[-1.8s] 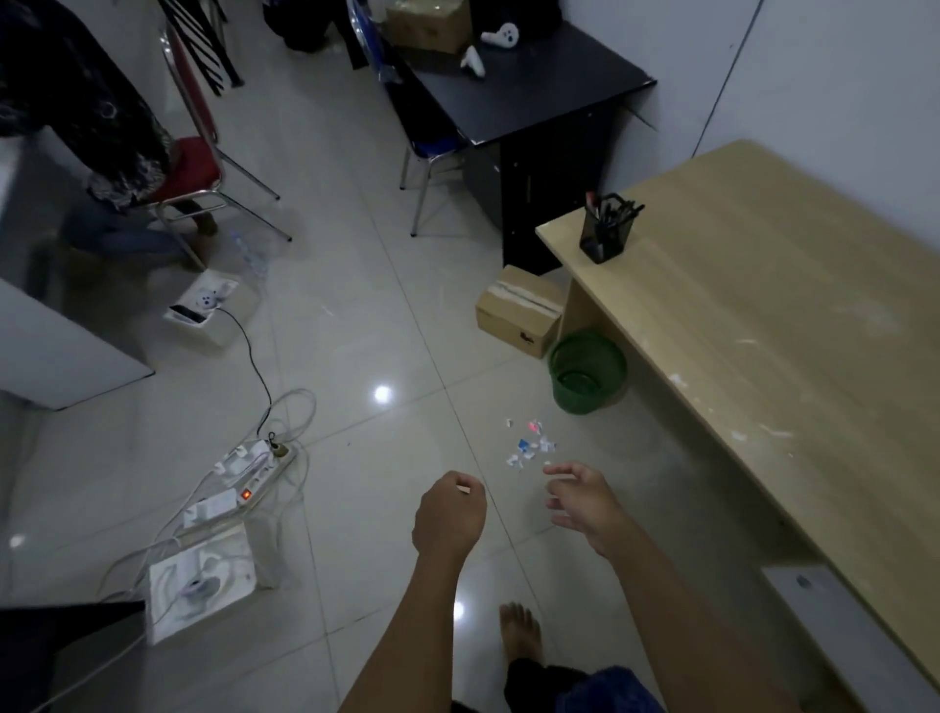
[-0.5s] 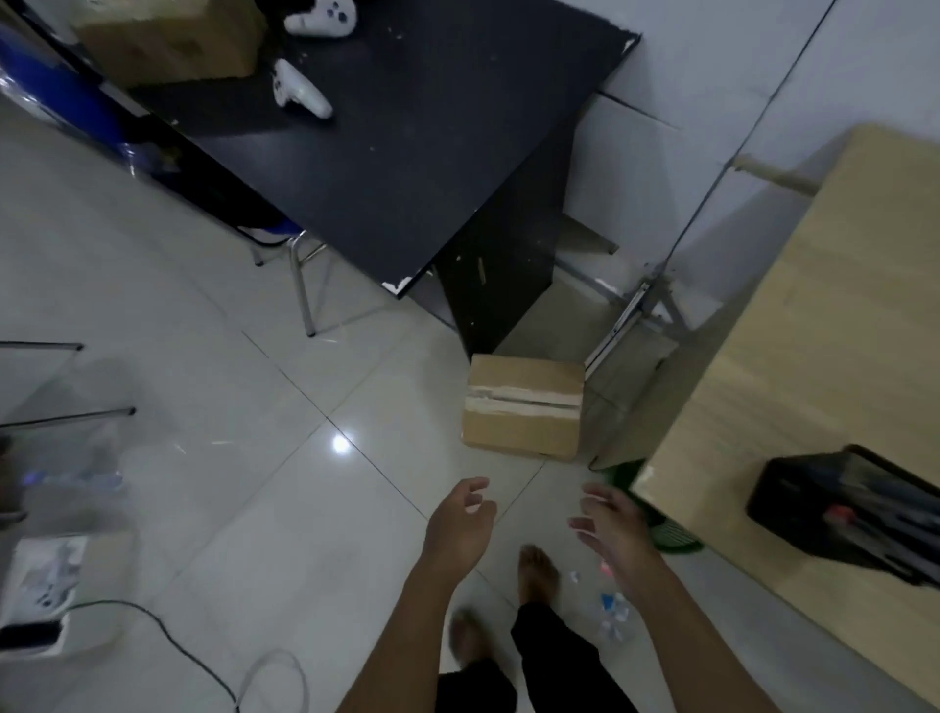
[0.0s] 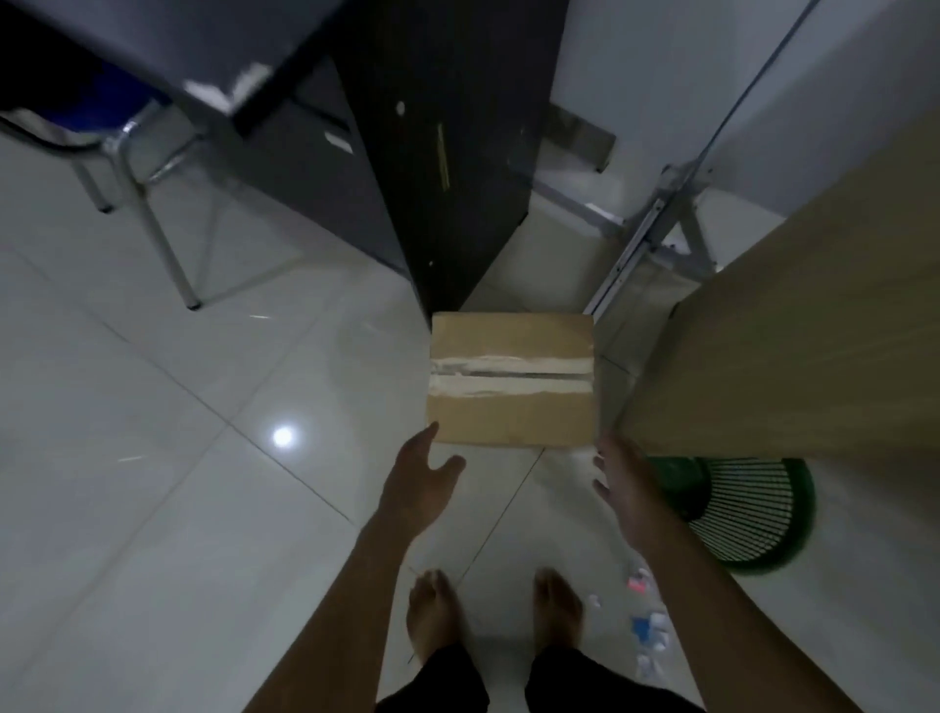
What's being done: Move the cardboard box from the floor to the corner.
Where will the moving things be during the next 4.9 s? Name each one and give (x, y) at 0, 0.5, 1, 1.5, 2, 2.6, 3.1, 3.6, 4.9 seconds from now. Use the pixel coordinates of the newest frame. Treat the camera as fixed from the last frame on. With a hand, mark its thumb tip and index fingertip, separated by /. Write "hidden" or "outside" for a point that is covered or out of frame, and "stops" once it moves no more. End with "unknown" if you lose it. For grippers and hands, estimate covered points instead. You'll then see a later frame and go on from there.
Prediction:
taped cardboard box: (513, 379) (513, 380) (482, 452) (400, 652) hidden hidden hidden hidden hidden
left hand: (461, 453)/(434, 419) (462, 428)/(439, 403) (403, 455)/(387, 452) (132, 636)/(153, 591) unknown
right hand: (603, 440)/(597, 437) (576, 434)/(583, 422) (560, 429)/(569, 424) (608, 644)/(643, 592) unknown

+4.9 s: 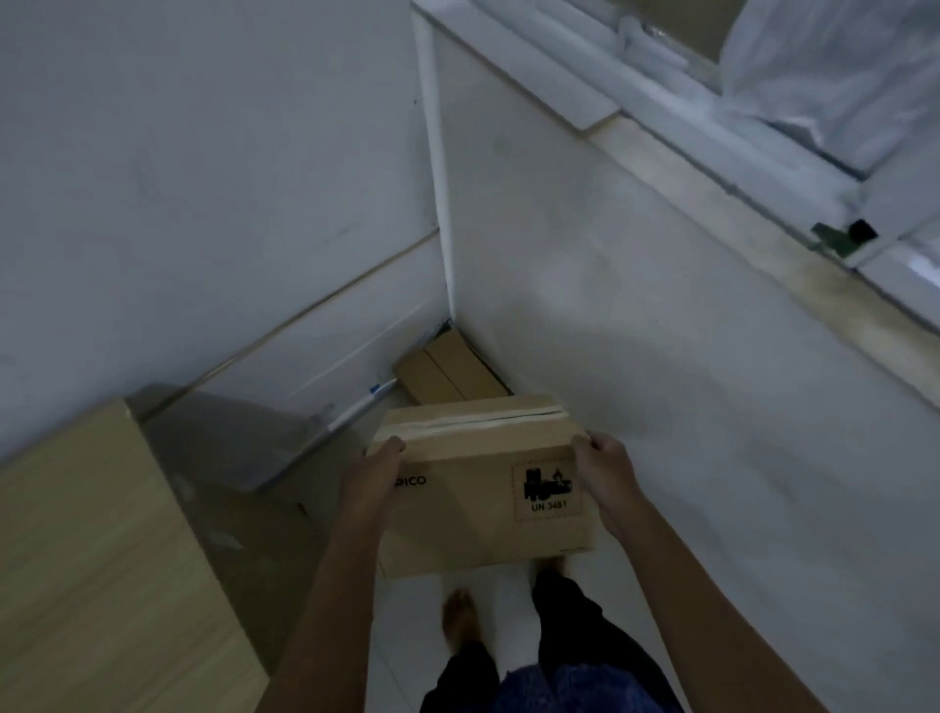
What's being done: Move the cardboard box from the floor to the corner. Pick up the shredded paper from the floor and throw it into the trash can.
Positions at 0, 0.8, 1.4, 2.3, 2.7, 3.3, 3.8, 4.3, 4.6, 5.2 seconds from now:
taped cardboard box: (482, 482) (462, 376) (449, 380) (457, 361) (457, 361) (457, 361) hidden hidden hidden hidden
left hand: (401, 438)/(389, 448) (426, 389)/(399, 369) (431, 403)/(411, 399) (443, 415)/(449, 419) (489, 498)/(484, 506) outside outside outside outside outside
right hand: (576, 439)/(560, 441) (515, 415)/(508, 412) (500, 395)/(489, 405) (505, 394)/(498, 402) (501, 485)/(500, 499) outside outside outside outside outside

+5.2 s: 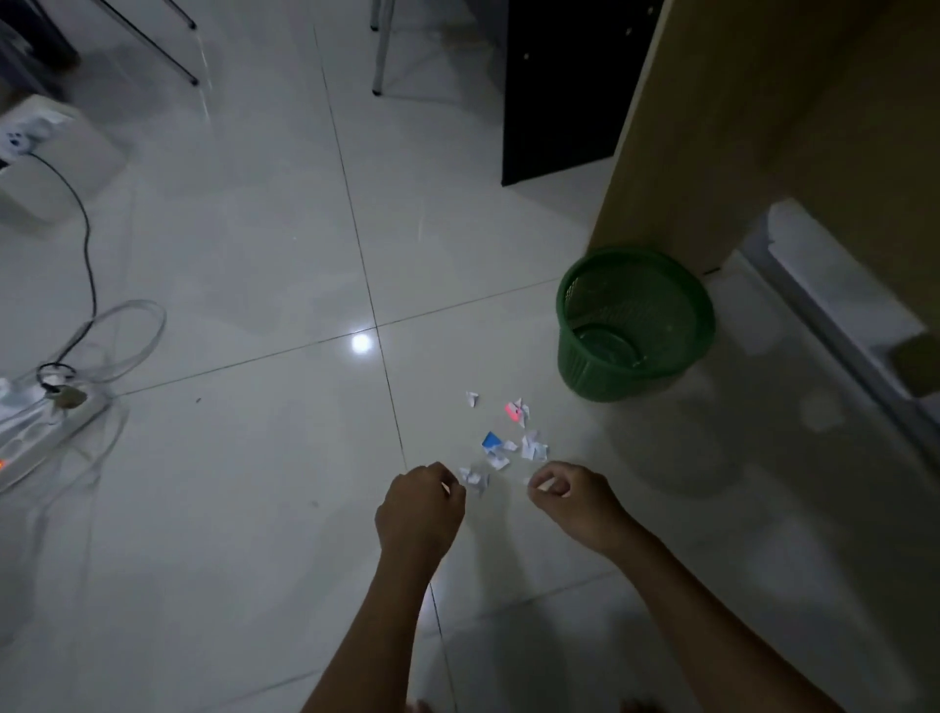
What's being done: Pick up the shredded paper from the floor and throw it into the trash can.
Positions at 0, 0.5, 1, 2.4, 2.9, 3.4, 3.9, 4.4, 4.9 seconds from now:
blue and white paper scraps: (495, 447) (495, 447) (493, 441) (607, 321) hidden hidden hidden hidden hidden
white paper scraps: (533, 447) (533, 447) (532, 444) (645, 338) hidden hidden hidden hidden hidden
white paper scraps: (473, 478) (473, 478) (473, 478) (473, 478) (473, 478) (473, 478) (473, 477) (493, 467) (501, 428)
white paper scraps: hidden hidden hidden (528, 465) (528, 465) (528, 465) (528, 465) (524, 474) (523, 431)
pink and white paper scraps: (515, 412) (515, 412) (515, 412) (515, 412) (515, 412) (515, 412) (511, 406) (520, 433) (530, 463)
left hand: (456, 477)/(454, 484) (488, 434)/(488, 421) (501, 459)/(498, 433) (605, 317)/(602, 324) (599, 332)/(595, 290) (477, 442)/(474, 417) (482, 476)/(477, 465) (496, 464)/(492, 463) (507, 430)/(503, 429)
right hand: (528, 493)/(532, 495) (523, 450)/(522, 428) (525, 457)/(528, 441) (646, 338)/(648, 325) (632, 339)/(631, 321) (528, 446)/(512, 413) (533, 481)/(507, 412) (516, 475)/(515, 458) (519, 440)/(528, 432)

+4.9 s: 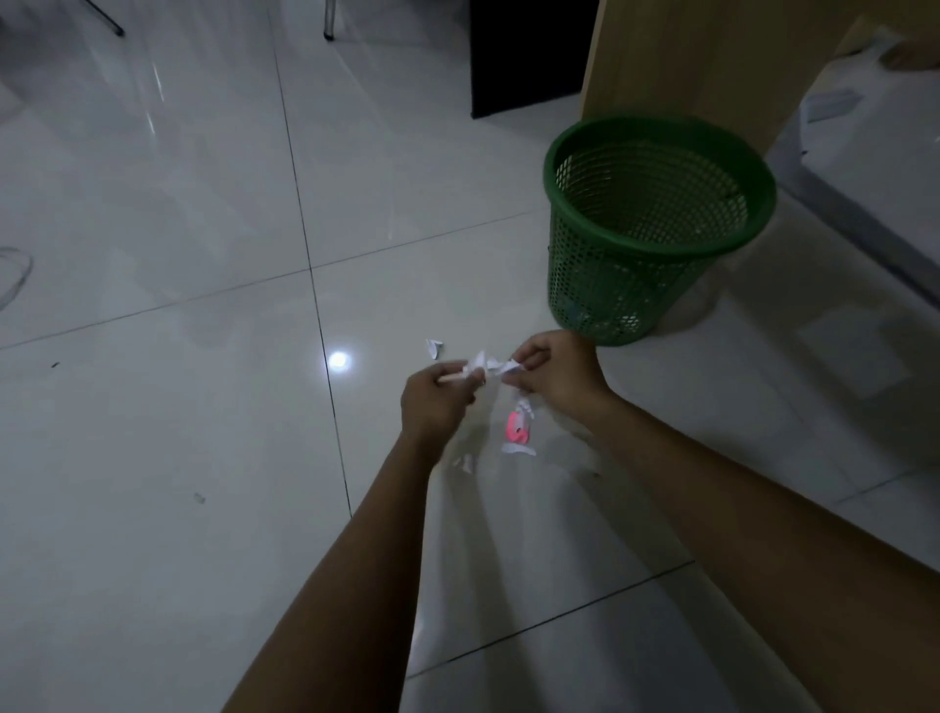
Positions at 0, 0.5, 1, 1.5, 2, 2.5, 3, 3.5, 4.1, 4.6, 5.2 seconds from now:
white paper scraps: (473, 366) (556, 159) hidden hidden hidden hidden hidden hidden hidden hidden hidden
white paper scraps: (507, 368) (630, 139) hidden hidden hidden hidden hidden hidden hidden hidden hidden
pink and white paper scraps: (517, 426) (517, 426) (517, 426) (517, 426) (517, 426) (519, 423) (520, 424) (519, 435) (521, 427) (581, 188) (627, 303)
small white paper scraps: (435, 348) hidden hidden hidden hidden (455, 419) (484, 450) (484, 458) (468, 435) (500, 233) hidden
left hand: (483, 370)/(478, 370) (563, 162)/(551, 171) (595, 188)/(597, 142) (455, 351)/(462, 328) (459, 383)/(439, 347) (479, 469)/(455, 416) (487, 462)/(472, 409) (488, 462)/(491, 447) (473, 431)/(471, 427) (508, 234)/(496, 238) (587, 182)/(595, 136)
right hand: (502, 384)/(515, 371) (619, 147)/(642, 146) (655, 182)/(656, 166) (513, 394)/(489, 337) (476, 419)/(476, 352) (509, 469)/(504, 388) (514, 450)/(511, 396) (512, 449)/(508, 424) (517, 446)/(514, 438) (557, 201)/(568, 181) (637, 197)/(653, 179)

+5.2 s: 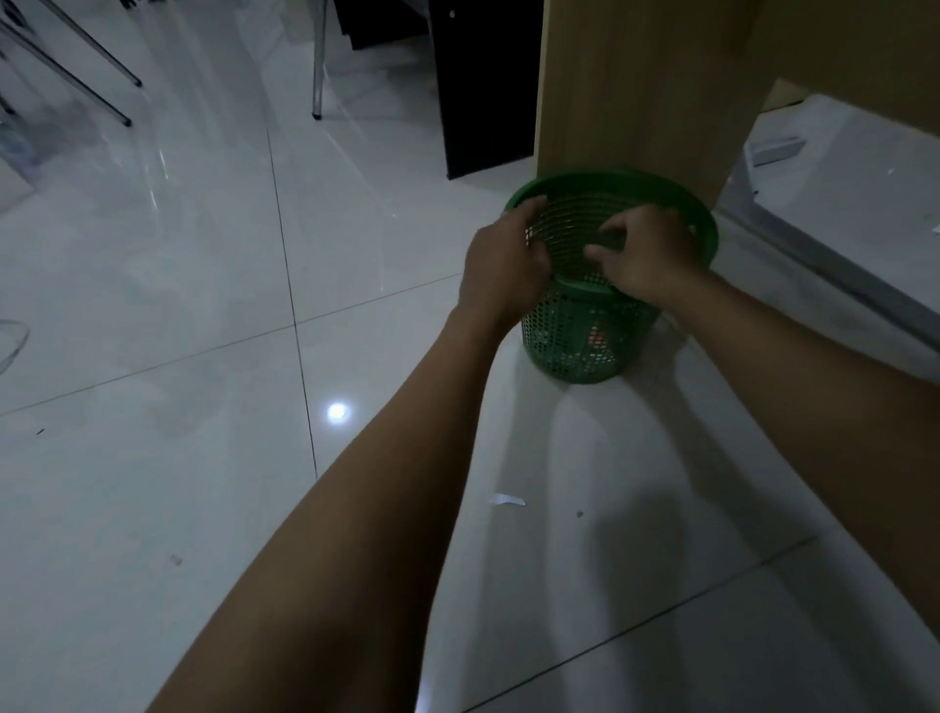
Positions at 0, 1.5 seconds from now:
white paper strip: (508, 500) (525, 244)
left hand: (535, 238)/(539, 197) (431, 404)/(430, 380)
right hand: (585, 248)/(600, 231) (515, 248)/(522, 241)

